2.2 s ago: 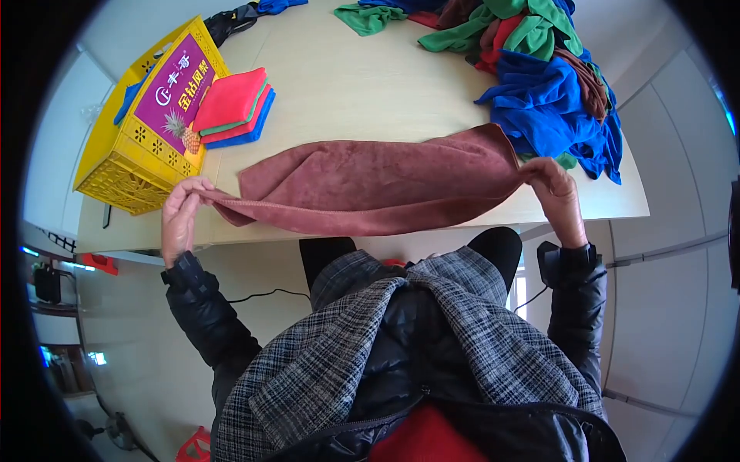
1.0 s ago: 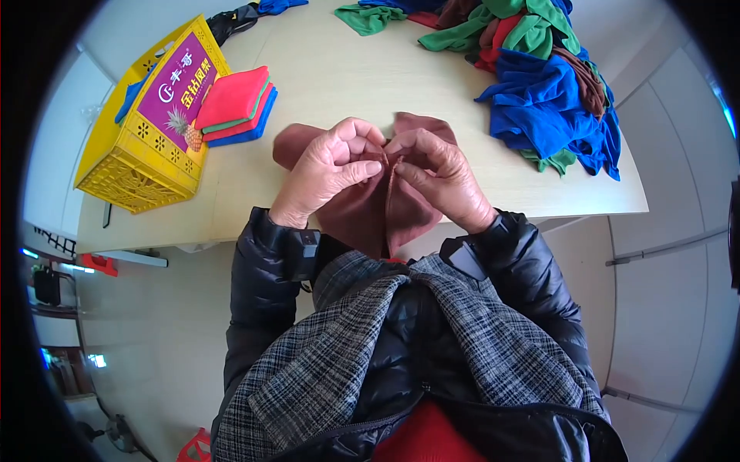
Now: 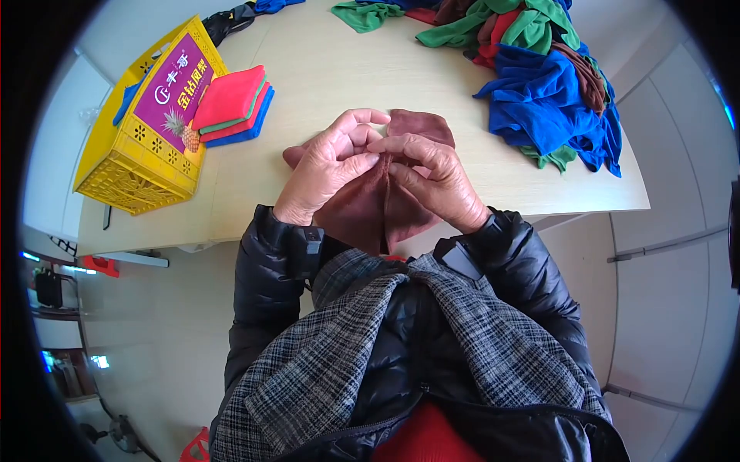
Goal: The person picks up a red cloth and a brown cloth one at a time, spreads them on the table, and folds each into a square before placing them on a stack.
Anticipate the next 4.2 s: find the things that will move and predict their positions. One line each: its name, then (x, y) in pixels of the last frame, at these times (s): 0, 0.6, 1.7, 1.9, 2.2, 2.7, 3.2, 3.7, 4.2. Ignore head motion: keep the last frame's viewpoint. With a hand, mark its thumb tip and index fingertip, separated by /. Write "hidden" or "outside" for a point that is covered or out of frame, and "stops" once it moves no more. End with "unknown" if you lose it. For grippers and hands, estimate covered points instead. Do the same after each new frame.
brown cloth: (377, 199) (377, 200) (393, 144) (406, 132) (415, 120) (392, 67) (386, 132) (401, 150) (412, 154)
left hand: (377, 157)/(386, 119) (377, 147)/(378, 119) (363, 252)/(362, 247) (286, 192)/(279, 188) (203, 129)/(200, 122) (253, 17)/(256, 4) (306, 190)/(310, 187) (363, 230)/(365, 226) (337, 143)/(326, 143)
right hand: (392, 170)/(374, 145) (390, 157)/(374, 145) (455, 58)/(447, 49) (516, 41)/(506, 32) (564, 33)/(548, 21) (540, 14)/(529, 11) (470, 173)/(465, 166) (502, 165)/(498, 157) (411, 245)/(409, 213)

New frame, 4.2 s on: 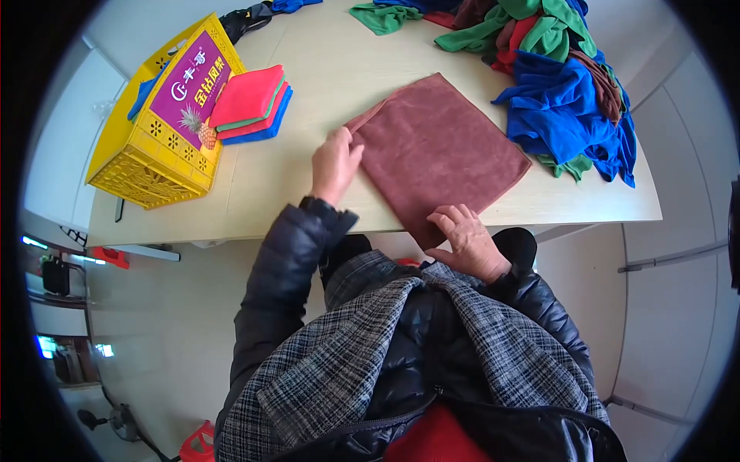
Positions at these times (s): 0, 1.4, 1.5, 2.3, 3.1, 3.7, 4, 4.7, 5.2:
brown cloth: (437, 156) (428, 157) (427, 157) (402, 161) (402, 168) (398, 168) (392, 170) (397, 177) (403, 175)
left hand: (360, 143)/(348, 143) (330, 138)/(323, 139) (327, 131)/(323, 133) (328, 223)/(336, 209) (363, 247)/(361, 232) (342, 252)/(338, 248) (347, 243)/(349, 239) (348, 247)/(346, 246) (338, 241)/(331, 227)
right hand: (433, 249)/(433, 216) (442, 238)/(437, 228) (429, 240)/(425, 231) (453, 194)/(449, 177) (498, 181)/(502, 178) (491, 173)/(492, 171) (490, 171)/(489, 167) (491, 178)/(492, 172) (498, 191)/(496, 180)

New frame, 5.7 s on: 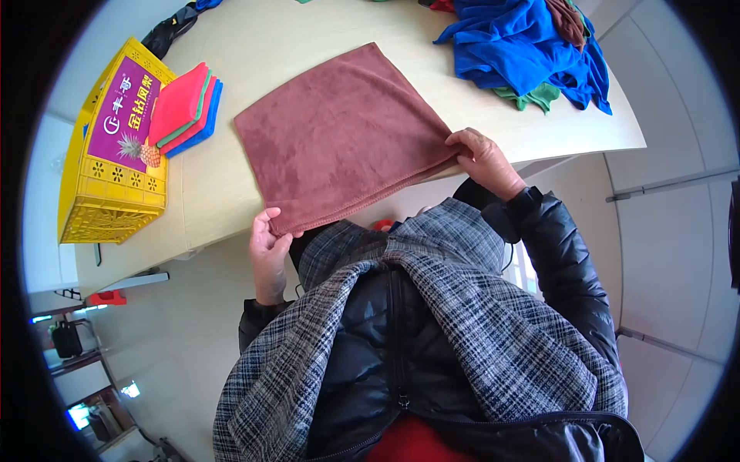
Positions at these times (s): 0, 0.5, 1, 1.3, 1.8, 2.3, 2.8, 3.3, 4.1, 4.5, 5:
brown cloth: (342, 137) (345, 142) (343, 138) (343, 135) (338, 130) (333, 121) (337, 117) (325, 74) (330, 1) (355, 115) (357, 144)
left hand: (287, 228)/(282, 209) (275, 225)/(277, 218) (262, 221)/(264, 214) (258, 213)/(262, 206) (243, 209)/(249, 202) (243, 202)/(248, 187) (224, 188)/(223, 185) (100, 152)/(107, 152) (172, 66)/(177, 55) (266, 205)/(265, 199) (287, 157)/(283, 134)
right hand: (461, 153)/(451, 142) (460, 164)/(457, 156) (460, 173)/(458, 163) (462, 162)/(458, 155) (455, 134)/(452, 129) (447, 116)/(443, 110) (453, 135)/(441, 132) outside outside (474, 159)/(471, 157) (426, 132)/(423, 114)

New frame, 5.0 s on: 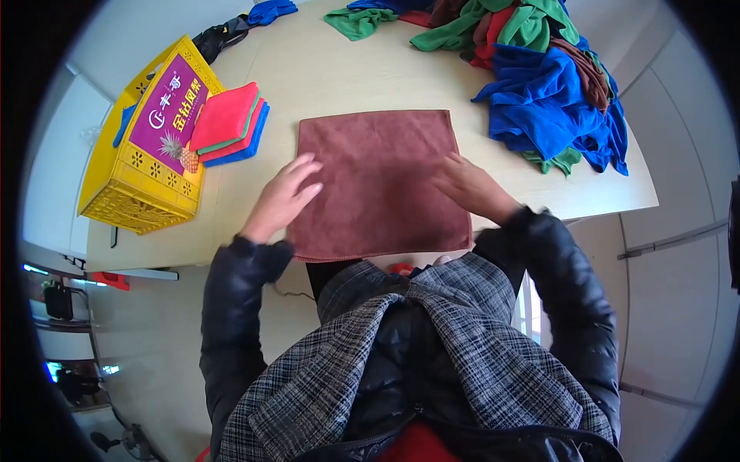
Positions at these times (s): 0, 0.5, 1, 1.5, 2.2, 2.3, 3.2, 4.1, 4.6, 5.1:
brown cloth: (379, 185) (379, 185) (379, 185) (379, 185) (379, 185) (379, 185) (370, 168) (372, 181) stops
left hand: (316, 188)/(315, 168) (326, 172)/(314, 144) (352, 139)/(347, 117) (337, 175)/(325, 147) (313, 261)/(317, 231) (302, 262)/(310, 237) (289, 158)/(284, 161) (295, 194)/(284, 176) (290, 199)/(274, 182) (354, 193)/(347, 165)
right hand: (436, 183)/(435, 167) (427, 156)/(438, 127) (396, 131)/(404, 108) (415, 168)/(428, 135) (484, 232)/(483, 198) (482, 240)/(476, 205) (446, 141)/(445, 144) (449, 175)/(456, 172) (463, 175)/(470, 166) (381, 188)/(388, 159)

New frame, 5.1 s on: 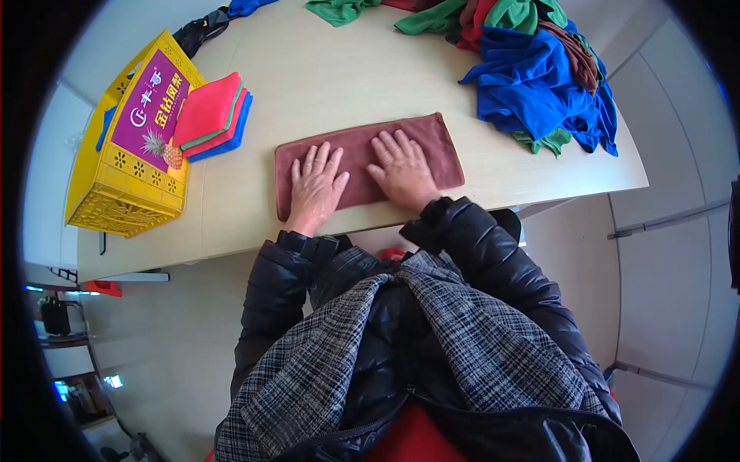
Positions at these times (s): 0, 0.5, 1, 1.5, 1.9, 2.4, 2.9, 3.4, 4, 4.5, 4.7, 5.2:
brown cloth: (365, 163) (365, 163) (365, 163) (365, 163) (365, 163) (365, 163) (361, 160) (349, 168) (380, 155) stops
left hand: (343, 177)/(335, 148) (297, 172)/(278, 153) (329, 163)/(317, 139) (306, 173)/(288, 151) (345, 189)/(334, 162) (292, 188)/(271, 170) (288, 177)/(287, 171) (274, 163)/(280, 155) (390, 125)/(390, 125) (416, 136)/(405, 144) (374, 146)/(362, 140) (383, 182)/(377, 147)
right hand: (371, 170)/(377, 140) (426, 146)/(440, 121) (378, 150)/(383, 124) (424, 145)/(436, 121) (374, 176)/(376, 149) (447, 164)/(454, 141) (357, 156)/(366, 128) (346, 165)/(353, 137) (370, 229)/(361, 198) (379, 238)/(368, 204) (382, 234)/(371, 203) (367, 200)/(358, 178)

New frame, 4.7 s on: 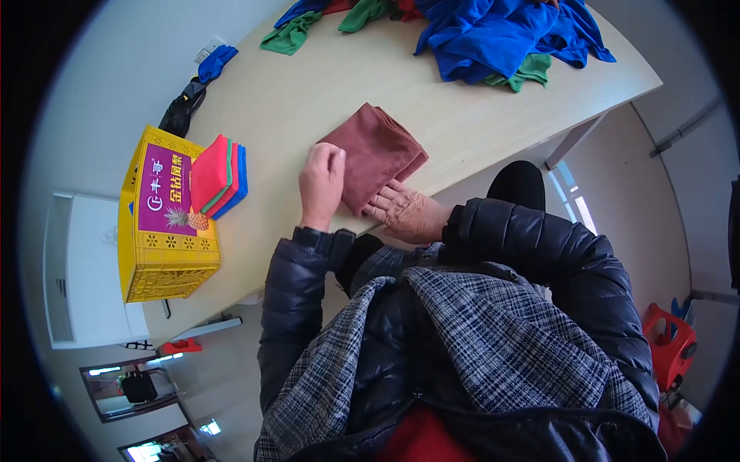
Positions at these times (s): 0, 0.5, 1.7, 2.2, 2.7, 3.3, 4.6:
left hand: (342, 151)/(332, 150) (368, 180)/(350, 150) (350, 161)/(322, 147) (373, 201)/(350, 173) (368, 191)/(353, 171) (369, 204)/(359, 178) (381, 189)/(345, 159)
right hand: (383, 229)/(362, 203) (346, 204)/(336, 186) (353, 156)/(342, 131) stops

